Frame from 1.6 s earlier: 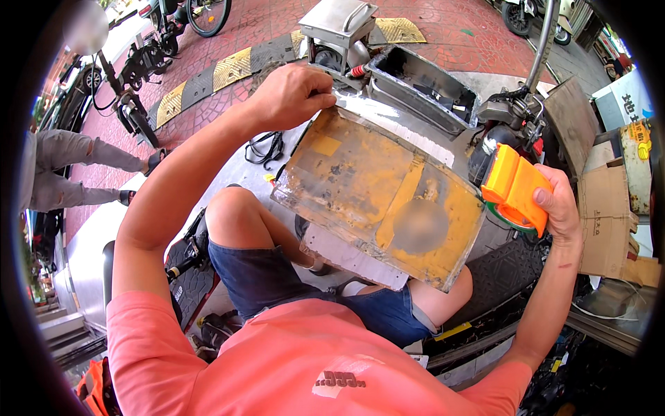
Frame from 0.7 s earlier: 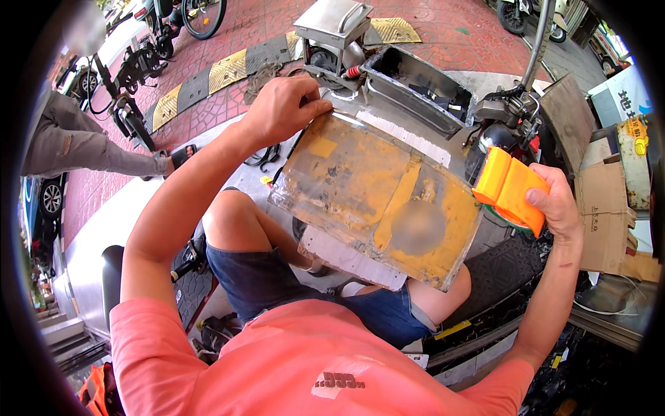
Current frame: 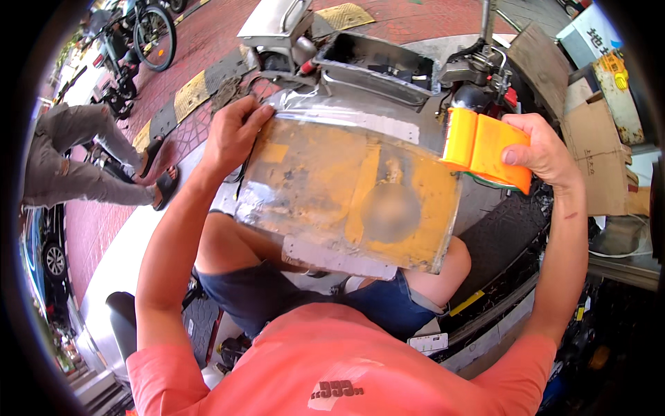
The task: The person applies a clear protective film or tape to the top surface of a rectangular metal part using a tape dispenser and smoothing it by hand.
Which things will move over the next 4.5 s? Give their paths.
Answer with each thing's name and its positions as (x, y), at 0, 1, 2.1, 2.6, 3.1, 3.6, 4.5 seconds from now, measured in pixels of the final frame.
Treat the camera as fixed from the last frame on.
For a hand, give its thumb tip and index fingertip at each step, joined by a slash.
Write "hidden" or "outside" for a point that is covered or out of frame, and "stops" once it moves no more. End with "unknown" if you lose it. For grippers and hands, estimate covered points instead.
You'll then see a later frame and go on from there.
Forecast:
orange tape dispenser with green-cored roll: (486, 151) (505, 175) (492, 177) (490, 176) (491, 177) (492, 176) (485, 172)
left hand: (270, 107)/(259, 120) (263, 107)/(249, 123) (268, 111)/(246, 120) (299, 145)/(265, 111) (392, 176)/(369, 126) (367, 160)/(331, 114) (326, 154)/(291, 112)
right hand: (503, 157)/(501, 149) (516, 182)/(515, 177) (505, 183)/(497, 172) (504, 183)/(490, 169) (506, 183)/(496, 169) (506, 181)/(494, 167) (504, 159)/(498, 171)

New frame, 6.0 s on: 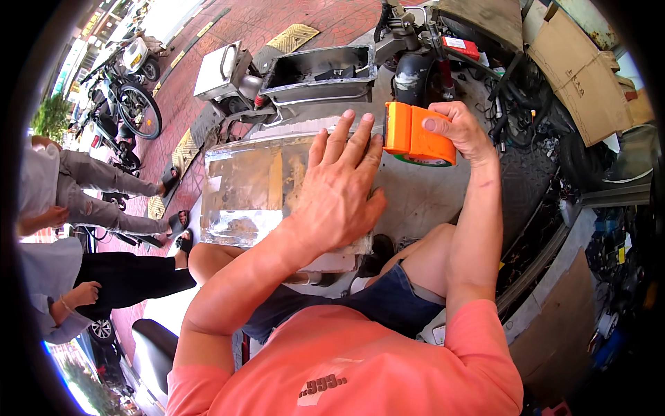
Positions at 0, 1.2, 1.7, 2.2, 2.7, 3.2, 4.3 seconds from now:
orange tape dispenser with green-cored roll: (419, 135) (410, 122) (401, 122) (388, 126) (488, 203) (464, 302) (460, 331)
left hand: (373, 192)/(370, 135) (377, 197)/(375, 151) (380, 196)/(374, 151) (384, 195)/(376, 151) (388, 195)/(378, 157) (380, 186)/(374, 154) (378, 212)/(376, 170)
right hand: (423, 122)/(427, 131) (397, 115)/(445, 110) (395, 115)/(441, 108) (395, 115)/(440, 104) (494, 182)/(501, 196) (486, 292)/(475, 285) (476, 336)/(467, 326)

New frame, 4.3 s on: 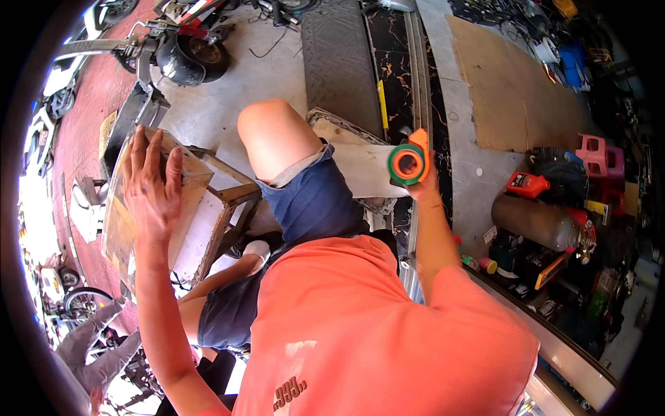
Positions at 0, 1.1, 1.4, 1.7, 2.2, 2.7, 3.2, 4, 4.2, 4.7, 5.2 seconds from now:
orange tape dispenser with green-cored roll: (409, 160) (430, 201) (436, 200) stops
right hand: (436, 152)/(417, 153) (453, 206)/(448, 206) (411, 194)/(415, 183) (390, 201)/(400, 179) (399, 171)/(423, 164) (395, 166)/(424, 165) (402, 171)/(428, 167) (409, 184)/(414, 162) (407, 190)/(410, 172) (401, 195)/(400, 180) (387, 197)/(387, 191)

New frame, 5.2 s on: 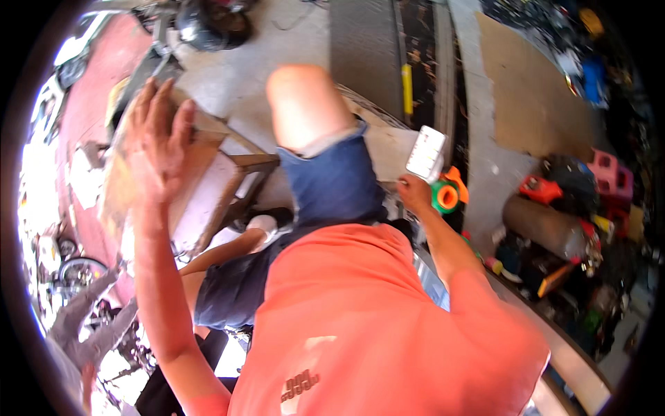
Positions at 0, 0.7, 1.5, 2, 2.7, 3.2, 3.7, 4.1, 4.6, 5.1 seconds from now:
left hand: (188, 100)/(169, 80) (87, 182)/(99, 186) (111, 125)/(129, 149) (115, 130)/(125, 152) (116, 141)/(120, 154) (126, 143)/(126, 156) (140, 143)/(144, 144) (158, 111)/(147, 112) (160, 99)/(142, 94) (155, 105)/(138, 106)
right hand: (402, 184)/(403, 178) (318, 11)/(318, 14) (138, 79)/(164, 84) (134, 98)/(150, 96) (139, 97)/(150, 89) (149, 99)/(157, 92) (162, 90)/(169, 78) (162, 84)/(168, 70) (161, 82)/(165, 80) (152, 85)/(161, 69)

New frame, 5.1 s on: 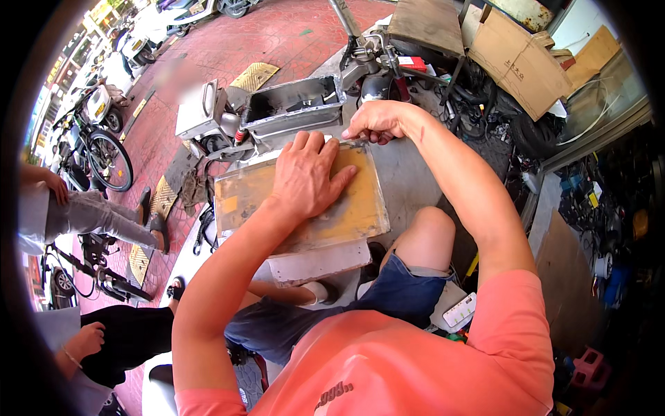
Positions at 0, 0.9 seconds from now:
left hand: (352, 169)/(333, 150) (365, 153)/(358, 140)
right hand: (342, 137)/(359, 134) (359, 136)/(359, 142)

